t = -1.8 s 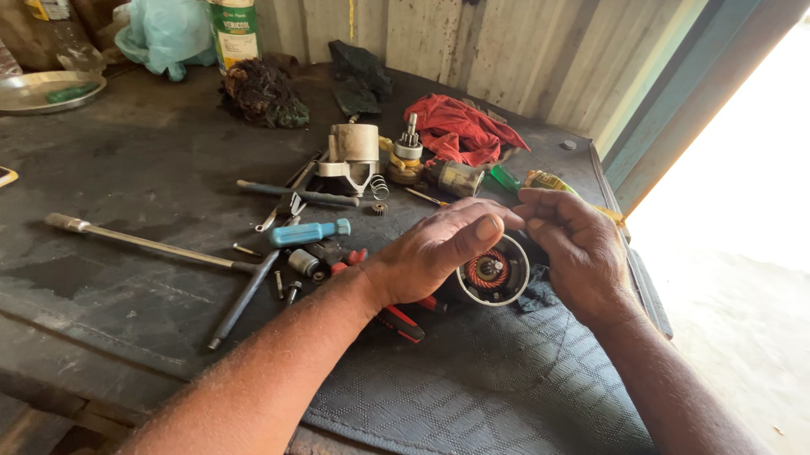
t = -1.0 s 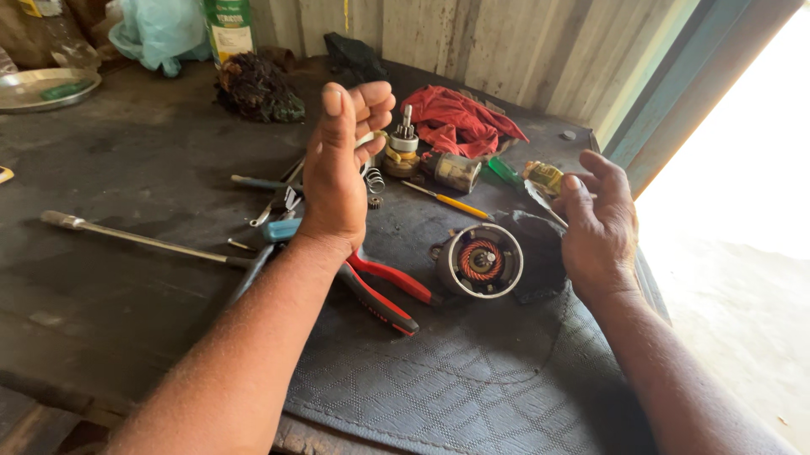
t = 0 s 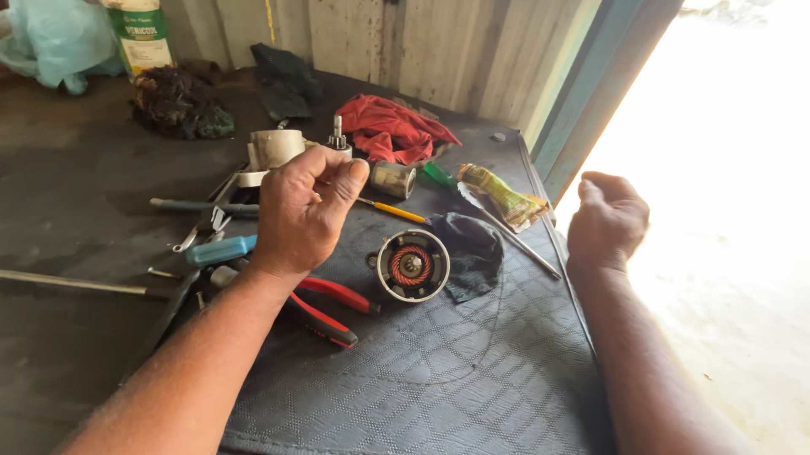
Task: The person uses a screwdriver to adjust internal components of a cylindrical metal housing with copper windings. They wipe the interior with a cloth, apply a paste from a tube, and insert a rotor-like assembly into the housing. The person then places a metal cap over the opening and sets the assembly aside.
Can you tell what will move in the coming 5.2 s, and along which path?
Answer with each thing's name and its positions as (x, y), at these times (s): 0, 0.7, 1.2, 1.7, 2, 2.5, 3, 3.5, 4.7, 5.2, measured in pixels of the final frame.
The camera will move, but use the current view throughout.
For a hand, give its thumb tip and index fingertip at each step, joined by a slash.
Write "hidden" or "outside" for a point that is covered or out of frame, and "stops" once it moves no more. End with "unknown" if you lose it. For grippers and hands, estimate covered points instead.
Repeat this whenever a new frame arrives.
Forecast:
yellow-green grease tube: (504, 197) (455, 124) (360, 144) (393, 185) (382, 186) (391, 191) (391, 195) (391, 195) (381, 231) (307, 224)
left hand: (364, 164)/(355, 178) (390, 175)/(388, 138) (391, 170)/(383, 122) (397, 212)/(399, 155) (388, 203)/(384, 184) (388, 200)/(387, 186) (391, 202)/(387, 193) (385, 201)/(385, 196) (368, 227)/(389, 171) (407, 327)/(442, 223)
right hand: (588, 179)/(583, 172) (482, 167)/(495, 149) (407, 210)/(402, 166) (452, 202)/(450, 165) (436, 215)/(433, 179) (438, 206)/(430, 171) (431, 212)/(421, 175) (432, 214)/(420, 176) (514, 216)/(493, 172) (473, 304)/(441, 249)

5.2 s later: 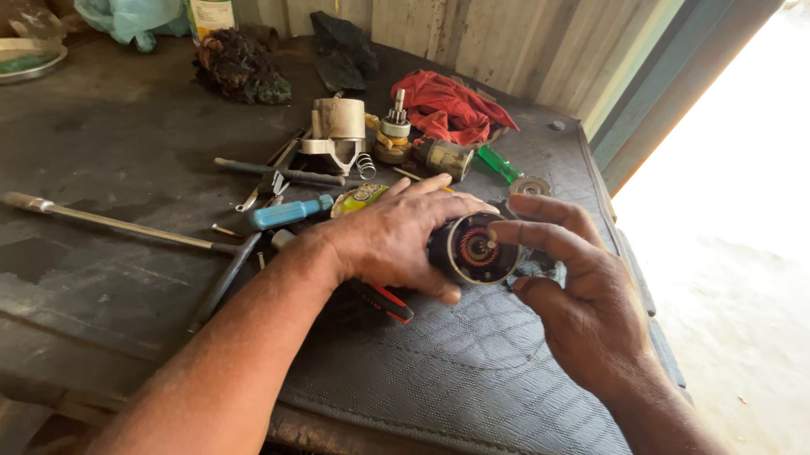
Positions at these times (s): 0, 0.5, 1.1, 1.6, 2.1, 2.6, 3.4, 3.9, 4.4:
cylindrical metal motor housing with copper windings: (475, 249) (474, 246) (476, 246) (487, 244) (495, 242) (498, 240) (497, 241) (501, 241) (506, 239)
left hand: (446, 309)/(492, 209) (444, 303)/(486, 220) (446, 303)/(488, 226) (457, 298)/(496, 218) (467, 299)/(509, 217) stops
right hand: (519, 294)/(492, 236) (527, 295)/(500, 244) (528, 289)/(504, 243) (570, 237)/(507, 217) (550, 226)/(490, 232) (562, 239)/(494, 243) (498, 356)/(502, 246) (498, 329)/(506, 233) (536, 301)/(522, 234)

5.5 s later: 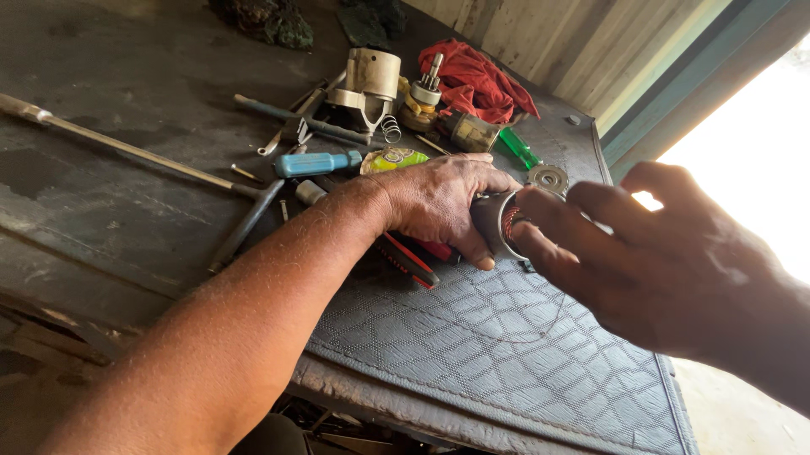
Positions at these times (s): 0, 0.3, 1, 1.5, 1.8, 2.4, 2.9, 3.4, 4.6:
pinion gear drive assembly with yellow lever: (421, 100) (421, 100) (421, 100) (421, 100) (421, 100) (421, 100) (421, 100) (404, 112) (511, 122)
small dark cloth: (555, 251) (555, 251) (555, 251) (555, 251) (555, 251) (542, 228) (540, 225) (545, 225) (593, 240)
left hand: (477, 274)/(520, 202) (475, 274)/(522, 206) (473, 274)/(519, 210) (475, 276)/(523, 203) (469, 275)/(514, 205) (448, 169)/(478, 109) (357, 41)/(342, 19) (433, 86)/(398, 60) (459, 66)/(468, 82)
right hand: (573, 265)/(519, 224) (573, 252)/(523, 221) (575, 290)/(536, 225) (583, 262)/(515, 233) (587, 241)/(574, 193) (535, 243)/(541, 236) (515, 239)/(529, 225) (503, 238)/(508, 221) (525, 227)/(555, 176)

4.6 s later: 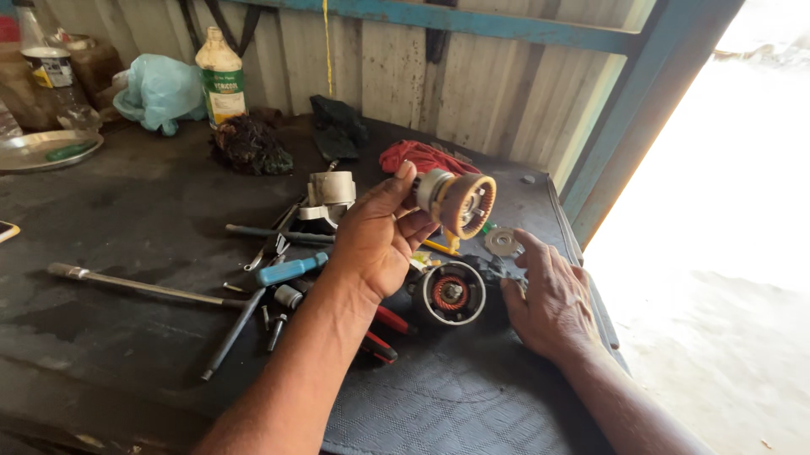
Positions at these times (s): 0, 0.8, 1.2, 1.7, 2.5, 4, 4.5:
pinion gear drive assembly with yellow lever: (453, 200) (456, 196) (478, 214) (467, 215) (475, 223) (508, 218) (531, 222)
left hand: (403, 165)/(415, 174) (416, 169)/(420, 179) (455, 204)/(448, 189) (447, 218)/(440, 193) (463, 237)/(458, 209) (428, 187)/(441, 187) (439, 363)/(460, 242)
right hand: (506, 282)/(520, 231) (462, 242)/(490, 165) (478, 250)/(503, 187) (466, 246)/(511, 172) (497, 214)/(531, 178) (520, 209)/(533, 191) (553, 207)/(543, 205)

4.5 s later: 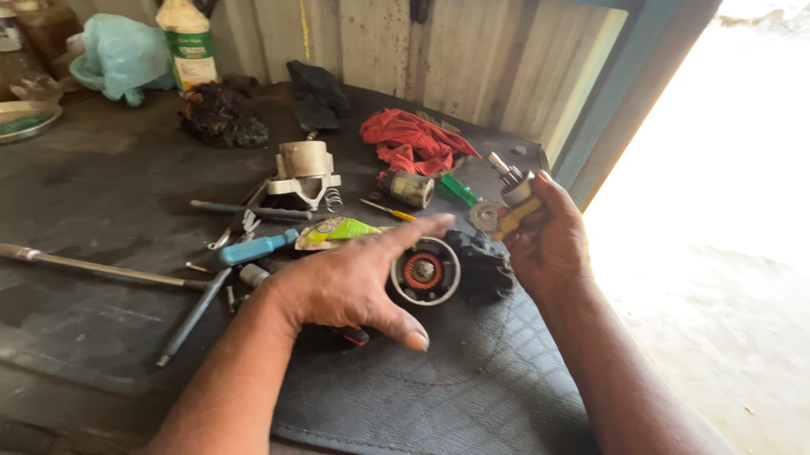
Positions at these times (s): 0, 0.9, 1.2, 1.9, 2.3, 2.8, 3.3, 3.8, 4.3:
cylindrical metal motor housing with copper windings: (424, 270) (415, 242) (419, 242) (418, 243) (424, 246) (418, 254) stops
pinion gear drive assembly with yellow lever: (521, 196) (518, 188) (539, 181) (505, 182) (486, 179) (457, 198) (457, 193) (465, 191) (465, 194)
left hand: (420, 344)/(444, 217) (431, 253)/(425, 214) (436, 257)/(431, 212) (437, 261)/(432, 212) (442, 269)/(438, 215) (450, 276)/(441, 220) (454, 274)/(444, 221) (463, 272)/(445, 221) (463, 274)/(457, 218)
right hand: (545, 180)/(535, 178) (557, 181)/(529, 173) (585, 175)/(537, 166) (544, 172)/(502, 170) (486, 190)/(488, 159) (437, 233)/(462, 156) (431, 232)/(470, 163) (437, 225)/(471, 162) (453, 230)/(461, 162)

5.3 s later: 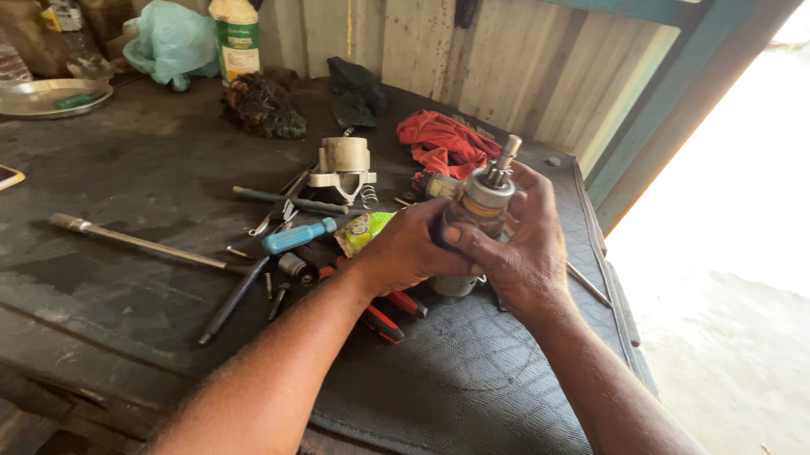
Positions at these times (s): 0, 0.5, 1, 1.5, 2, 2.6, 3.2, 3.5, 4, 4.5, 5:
pinion gear drive assembly with yellow lever: (483, 198) (476, 195) (481, 197) (481, 197) (484, 198) (490, 201) (500, 193) (501, 192) (495, 199) (589, 157) (547, 215)
left hand: (480, 273)/(485, 222) (476, 269)/(482, 221) (476, 268)/(483, 220) (481, 268)/(487, 221) (480, 272)/(484, 223) (482, 278)/(488, 228) (486, 279)/(485, 232) (486, 279)/(486, 228) (487, 278)/(485, 229) (483, 282)/(486, 229) (467, 296)/(481, 233)
right hand: (450, 235)/(506, 166) (451, 226)/(503, 160) (441, 235)/(496, 152) (469, 228)/(505, 149) (463, 225)/(511, 153) (458, 223)/(510, 152) (487, 196)/(510, 155) (486, 194)/(510, 154) (468, 214)/(500, 166) (567, 160)/(589, 125) (524, 213)/(539, 201)

